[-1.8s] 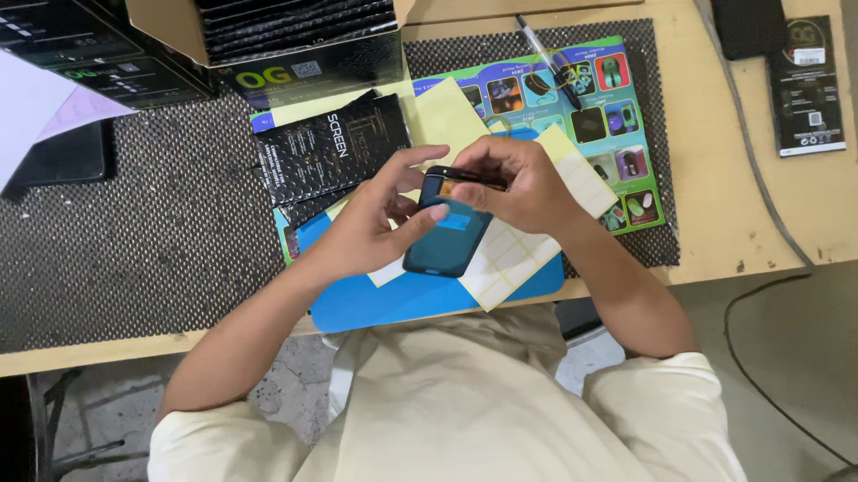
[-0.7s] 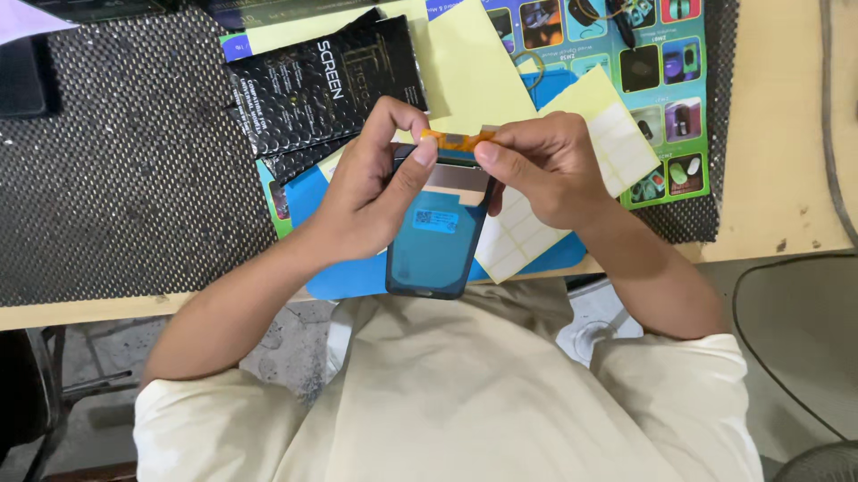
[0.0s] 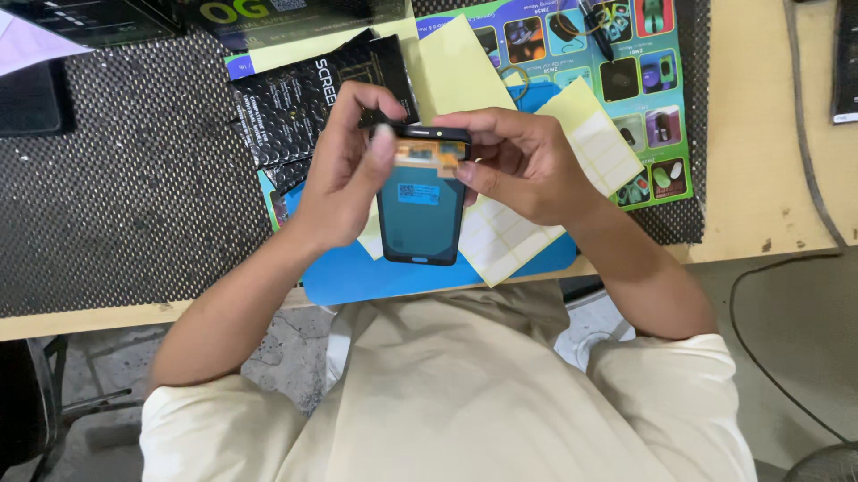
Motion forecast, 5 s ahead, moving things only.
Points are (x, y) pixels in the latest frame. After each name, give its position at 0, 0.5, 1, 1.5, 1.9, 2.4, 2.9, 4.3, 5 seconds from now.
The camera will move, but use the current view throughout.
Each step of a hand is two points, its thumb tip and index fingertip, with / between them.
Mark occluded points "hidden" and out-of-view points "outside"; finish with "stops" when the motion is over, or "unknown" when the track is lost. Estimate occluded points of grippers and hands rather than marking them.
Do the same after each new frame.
phone screen panel with blue backing film: (424, 195) (420, 201) (443, 136) (422, 91) (393, 68) (430, 101) (329, 84) (295, 84) (326, 74)
left hand: (384, 138)/(397, 121) (415, 148)/(394, 111) (432, 173)/(427, 117) (434, 174)/(378, 48) (416, 144)/(349, 33) (438, 223)/(379, 51) (308, 75)/(286, 59) (252, 71)/(228, 32) (291, 69)/(206, 15)
right hand: (456, 170)/(436, 121) (461, 160)/(444, 123) (503, 108)/(499, 59) (457, 140)/(450, 97) (452, 139)/(466, 57) (467, 131)/(469, 120) (419, 151)/(423, 143) (390, 165)/(410, 157) (390, 172)/(389, 162)

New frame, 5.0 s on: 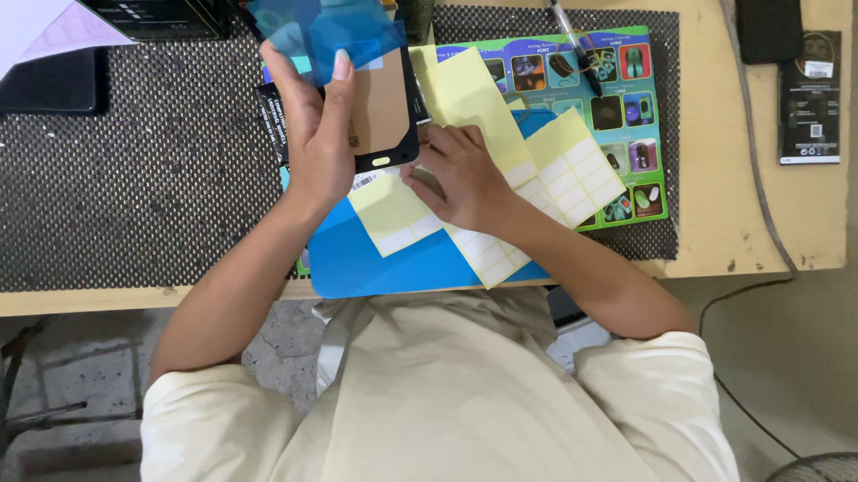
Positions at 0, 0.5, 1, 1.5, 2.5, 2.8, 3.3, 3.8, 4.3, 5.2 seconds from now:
phone screen panel with blue backing film: (367, 80) (393, 91) (447, 128) (440, 125) (445, 109) (459, 120) (465, 131) (519, 50) (507, 55) hidden
black bubble pouch marked SCREEN: (273, 118) (273, 118) (273, 118) (273, 118) (273, 118) (273, 118) (273, 118) (362, 94) (385, 88) (413, 100)
small white barcode sticker: hidden (455, 139) (445, 144) (436, 148) (434, 135) (448, 141) (439, 144) (506, 54) (490, 59) hidden
left hand: (341, 72)/(269, 21) (378, 87)/(334, 34) (432, 139)/(424, 100) (421, 127)/(397, 69) (358, 124)/(420, 73) (429, 131)/(439, 80) (420, 116)/(431, 79) (411, 134)/(368, 28) (440, 135)/(397, 25) (460, 146)/(424, 54)
right hand: (408, 176)/(408, 166) (470, 138)/(474, 137) (439, 152)/(458, 151) (450, 136)/(452, 118) (536, 96)/(489, 78) (556, 77)/(509, 57) (507, 95)/(497, 111) (604, 43)/(581, 50) (578, 52)/(560, 58) (474, 132)/(474, 96)

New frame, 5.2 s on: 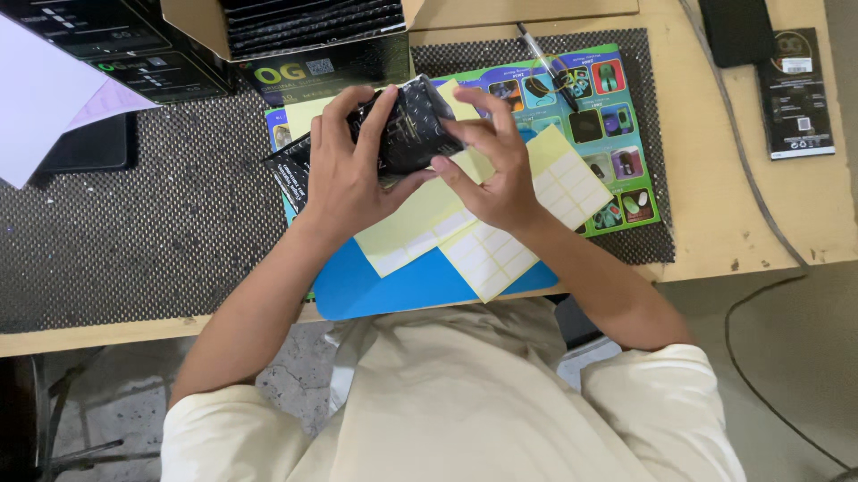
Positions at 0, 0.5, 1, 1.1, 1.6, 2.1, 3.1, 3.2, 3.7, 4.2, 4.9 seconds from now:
phone screen panel with blue backing film: hidden hidden hidden hidden hidden hidden hidden hidden (501, 80) (453, 188) (435, 198)
black bubble pouch marked SCREEN: (389, 131) (298, 10) outside outside outside outside hidden hidden hidden hidden hidden
black bubble pouch marked SCREEN: (291, 171) (291, 171) (291, 171) (291, 171) (291, 171) (368, 134) (381, 162) (383, 162) (370, 136) (340, 145) (340, 145)
left hand: (435, 168)/(391, 91) (249, 24)/(236, 2) outside outside (362, 40)/outside (406, 175)/(358, 94) (437, 186)/(438, 124) (439, 189)/(439, 124) (427, 165)/(399, 93) (431, 169)/(420, 98) (418, 165)/(425, 130)
right hand: (445, 155)/(444, 123) (474, 148)/(479, 113) (461, 161)/(453, 153) (461, 162)/(452, 155) (448, 176)/(438, 172) (455, 150)/(450, 148) (440, 160)/(448, 153) (443, 161)/(453, 157) (577, 68)/(564, 69) (471, 134)/(468, 142) (449, 188)/(434, 143)

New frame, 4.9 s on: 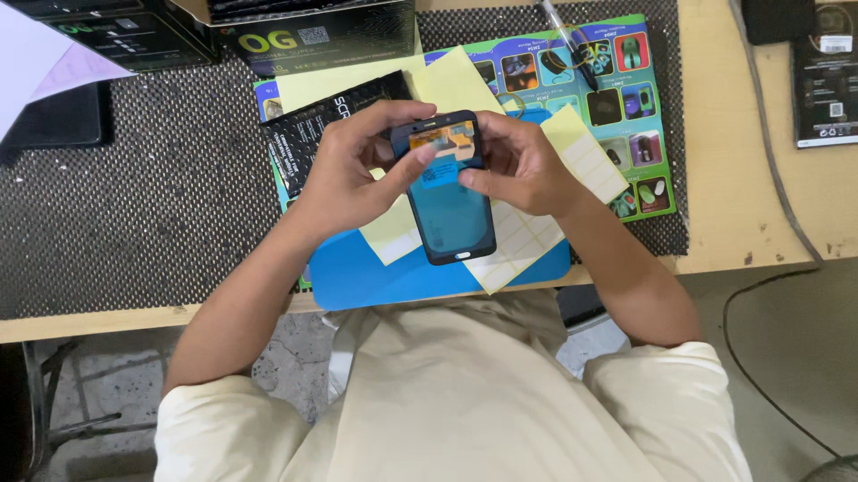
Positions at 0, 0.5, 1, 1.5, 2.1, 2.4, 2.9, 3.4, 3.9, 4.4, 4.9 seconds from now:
phone screen panel with blue backing film: (444, 189) (438, 209) (434, 226) (436, 225) (426, 211) (430, 202) (429, 210) (432, 217) (431, 220) (481, 111) (435, 69)
left hand: (426, 152)/(435, 112) (424, 137)/(426, 152) (430, 147)/(429, 162) (430, 152)/(434, 168) (394, 120)/(416, 157) (431, 154)/(434, 147) (432, 166)/(439, 149) (441, 184)/(443, 156) (441, 181)/(442, 161) (444, 205)/(455, 119) (371, 106)/(377, 134)
right hand: (459, 177)/(443, 126) (467, 148)/(469, 174) (475, 155)/(478, 191) (481, 156)/(482, 195) (454, 181)/(443, 172) (461, 179)/(444, 160) (470, 172)/(446, 164) (482, 188)/(457, 172) (472, 187)/(455, 175) (551, 89)/(533, 62) (537, 71)/(531, 49)

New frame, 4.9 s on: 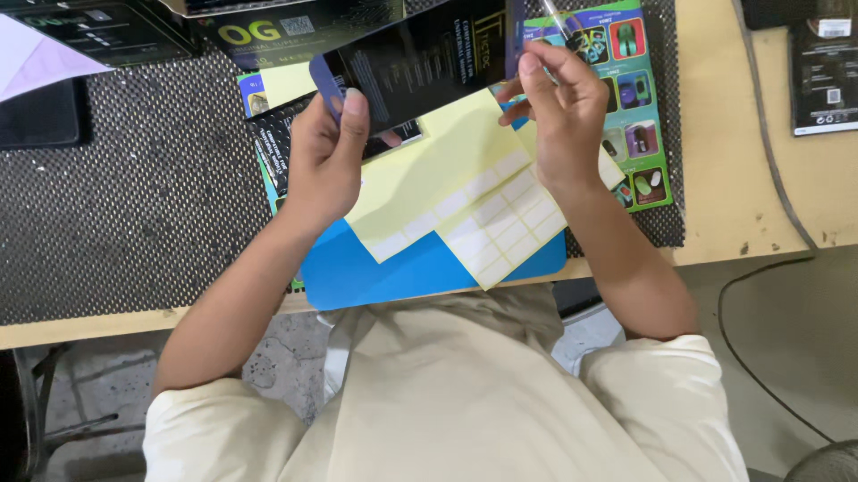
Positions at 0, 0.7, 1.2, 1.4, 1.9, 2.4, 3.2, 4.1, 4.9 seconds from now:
phone screen panel with blue backing film: (422, 60) (437, 59) (443, 45) (444, 54) (443, 58) (433, 58) (431, 79) (450, 141) (442, 90)
left hand: (357, 101)/(364, 129) (412, 137)/(391, 133) (409, 146)/(382, 148) (404, 145)/(402, 119) (387, 151)/(380, 66) (388, 142)/(376, 52) (399, 139)/(395, 70) (371, 101)/(407, 126) (365, 90)/(376, 119)
right hand: (528, 61)/(522, 39) (515, 74)/(515, 72) (575, 88)/(566, 94) (577, 97)/(575, 95) (578, 115)/(572, 114) (555, 134)/(550, 126) (559, 75)/(550, 77) (550, 93)/(544, 97) (557, 72)/(553, 82)

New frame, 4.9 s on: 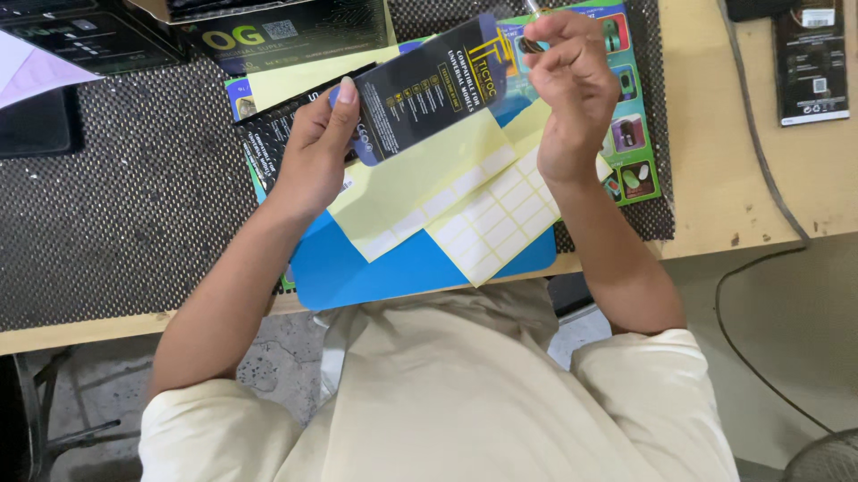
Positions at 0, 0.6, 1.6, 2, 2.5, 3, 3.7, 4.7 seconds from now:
phone screen panel with blue backing film: (426, 91) (402, 72) (419, 75) (405, 83) (412, 96) (438, 131) (289, 38) (311, 61)
left hand: (349, 93)/(362, 121) (326, 87)/(363, 101) (343, 108)/(376, 132) (326, 96)/(330, 149) (329, 89)/(368, 109) (378, 152)/(421, 133) (285, 70)/(278, 24) (312, 81)/(275, 26)
right hand: (540, 70)/(536, 80) (539, 50)/(536, 58) (443, 131)/(416, 100) (560, 47)/outside (480, 84)/(491, 55) (484, 107)/(502, 93) (381, 198)/(368, 186) (341, 198)/(363, 188)

